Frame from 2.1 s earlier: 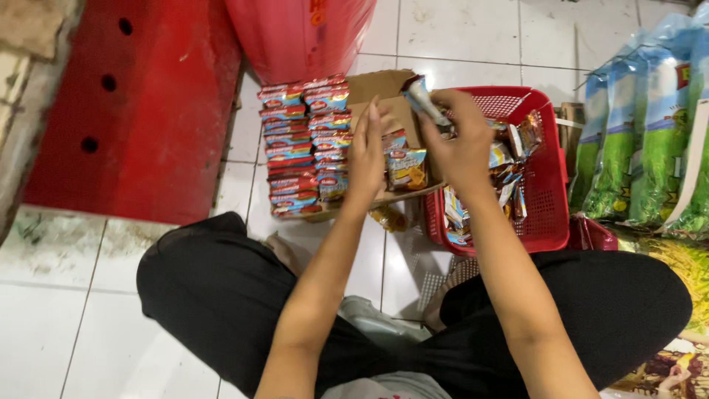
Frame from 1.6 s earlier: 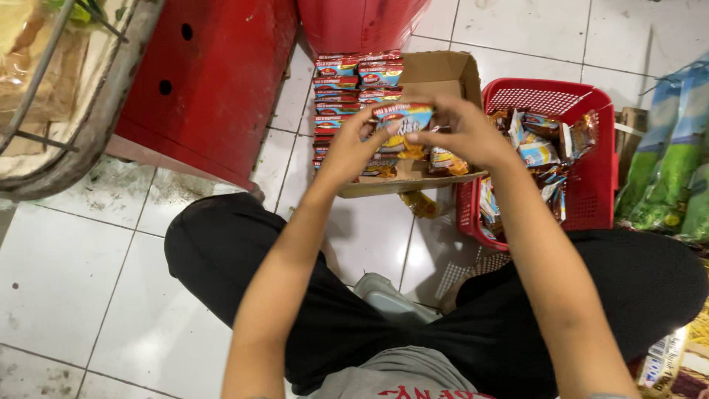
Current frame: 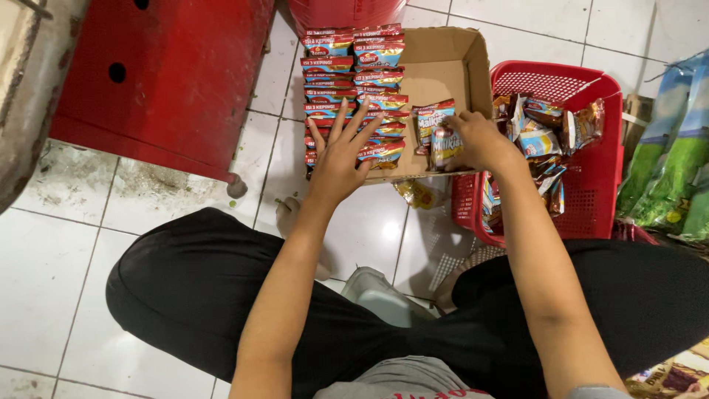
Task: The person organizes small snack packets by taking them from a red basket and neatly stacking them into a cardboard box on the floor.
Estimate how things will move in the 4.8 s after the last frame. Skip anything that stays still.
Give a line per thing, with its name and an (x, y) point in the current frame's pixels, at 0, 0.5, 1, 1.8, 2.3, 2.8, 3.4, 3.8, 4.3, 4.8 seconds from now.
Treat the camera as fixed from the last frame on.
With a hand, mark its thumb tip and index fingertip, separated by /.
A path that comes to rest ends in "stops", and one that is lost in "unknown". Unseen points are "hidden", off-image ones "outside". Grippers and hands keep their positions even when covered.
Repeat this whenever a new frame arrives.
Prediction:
red and blue Malkist snack packet: (446, 144) (395, 165) (373, 168) hidden hidden hidden hidden hidden hidden hidden
red and blue Malkist snack packet: (431, 120) (431, 120) (431, 120) (431, 120) (427, 141) (452, 123) (405, 113) (401, 118) (394, 126) (388, 129)
left hand: (369, 163)/(383, 115) (373, 165)/(383, 114) (353, 162)/(380, 123) (383, 140)/(373, 114) (390, 137)/(381, 123) (408, 156)/(381, 125) (409, 160)/(380, 127) (407, 169)/(387, 133) (365, 113)/(367, 99) (373, 110)/(368, 108)
right hand: (450, 167)/(446, 117) (409, 176)/(403, 155) (385, 181)/(381, 167) (401, 125)/(401, 103) (420, 149)/(449, 99) (446, 125)/(462, 102) (410, 124)/(415, 99) (408, 131)/(407, 107) (398, 140)/(395, 117) (400, 139)/(392, 118)

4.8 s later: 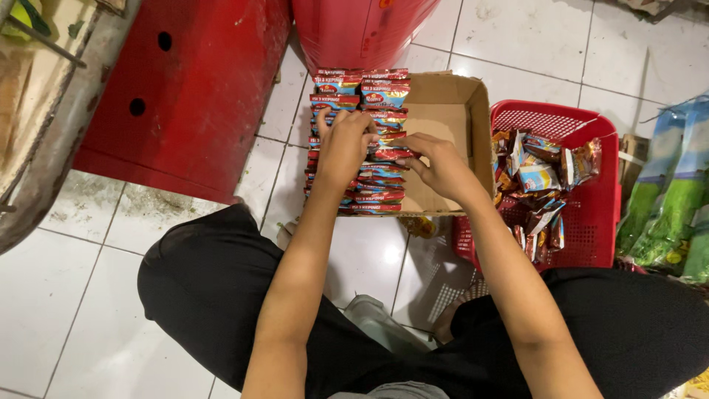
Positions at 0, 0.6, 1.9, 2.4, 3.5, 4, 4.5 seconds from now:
left hand: (377, 135)/(372, 133) (376, 129)/(372, 129) (372, 162)/(374, 158) (375, 160)/(372, 156) (363, 148)/(372, 140) stops
right hand: (402, 163)/(395, 143) (403, 166)/(391, 145) (400, 150)/(397, 133) (400, 149)/(395, 135) (393, 153)/(392, 141) stops

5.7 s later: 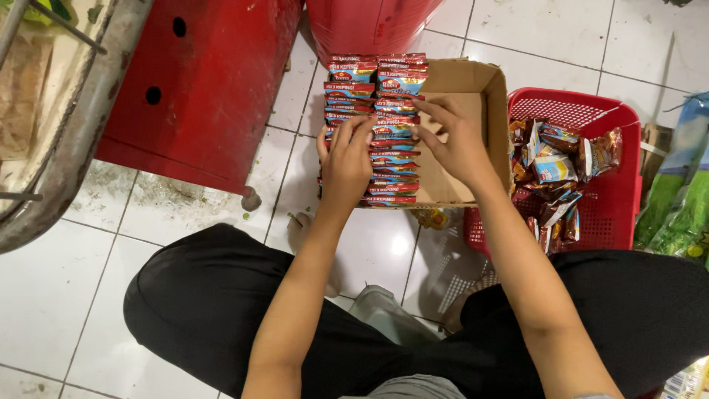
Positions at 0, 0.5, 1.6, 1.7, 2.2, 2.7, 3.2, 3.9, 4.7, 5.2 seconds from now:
left hand: (369, 138)/(375, 122) (383, 148)/(385, 129) (396, 142)/(385, 110) (397, 142)/(385, 111) (395, 142)/(382, 108) (372, 130)/(339, 101) (369, 130)/(337, 100) (366, 129)/(333, 100) (354, 138)/(341, 102) (352, 137)/(339, 102)
right hand: (413, 133)/(414, 108) (405, 137)/(403, 128) (388, 98)/(392, 86) (387, 98)/(392, 86) (386, 85)/(381, 72) (348, 85)/(347, 67) (351, 83)/(347, 75) (329, 83)/(328, 74) (370, 123)/(374, 92) (344, 106)/(345, 75)

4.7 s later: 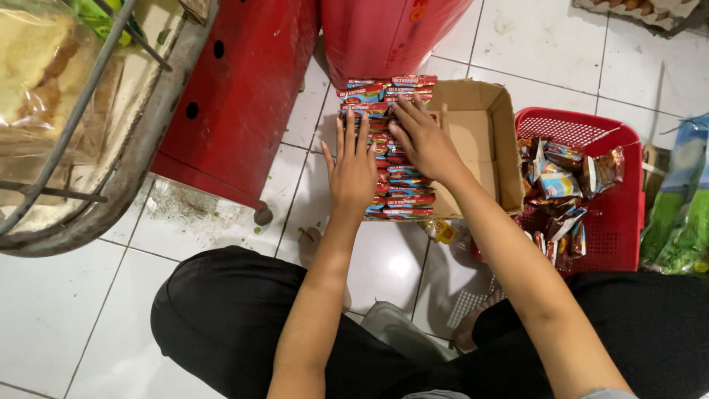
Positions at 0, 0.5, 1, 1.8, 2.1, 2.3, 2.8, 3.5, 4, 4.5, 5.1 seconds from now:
left hand: (374, 145)/(363, 111) (371, 144)/(360, 111) (372, 141)/(361, 109) (404, 149)/(400, 117) (401, 149)/(398, 119) (402, 151)/(396, 120) (383, 141)/(382, 115) (425, 175)/(416, 141) (424, 175)/(416, 142) (449, 167)/(449, 137) (524, 189)/(541, 158)
right hand: (390, 130)/(392, 102) (364, 115)/(365, 87) (441, 80)/(434, 70) (446, 91)/(417, 98) (424, 96)/(427, 79) (405, 110)/(429, 72) (394, 141)/(397, 110) (455, 126)/(435, 120) (469, 121)/(435, 117) (470, 184)/(479, 142) (532, 192)/(549, 171)

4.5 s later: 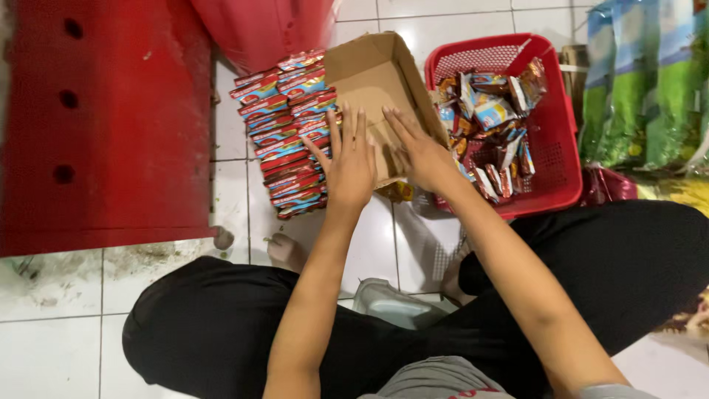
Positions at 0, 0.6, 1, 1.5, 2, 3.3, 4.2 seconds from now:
red and blue Malkist snack packet: hidden hidden hidden hidden hidden (474, 149) (445, 91)
left hand: (368, 143)/(356, 112) (449, 143)/(455, 106) (452, 154)/(459, 117) (448, 154)/(456, 119) (442, 169)/(460, 124) (452, 130)/(450, 98) (378, 123)/(352, 90)
right hand: (395, 153)/(388, 108) (467, 139)/(479, 111) (433, 198)/(430, 161) (433, 177)/(429, 169) (433, 183)/(427, 158) (477, 142)/(482, 133) (448, 88)/(461, 53)

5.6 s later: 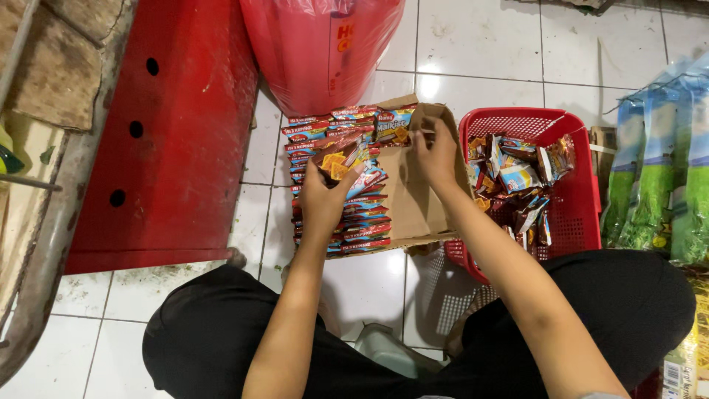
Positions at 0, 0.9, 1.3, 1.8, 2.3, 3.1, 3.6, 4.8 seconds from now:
red and blue Malkist snack packet: (350, 166) (401, 168) (391, 160) (419, 132) (404, 127) (393, 128) (398, 126) hidden
red and blue Malkist snack packet: (339, 150) (364, 151) (357, 150) (362, 165) (366, 165) (364, 161) (379, 162) (398, 128)
left hand: (360, 168)/(336, 151) (376, 154)/(378, 146) (359, 150)/(362, 145) (344, 148)/(345, 141) (349, 148)/(348, 141) (351, 144)/(352, 140) (357, 143)/(362, 137) (399, 196)/(385, 154)
right hand: (414, 128)/(422, 116) (417, 163)/(416, 157) (412, 161)/(408, 155) (432, 141)/(433, 120) (401, 132)/(431, 105) (399, 140)/(411, 119) (394, 169)/(396, 139) (406, 148)/(409, 114)

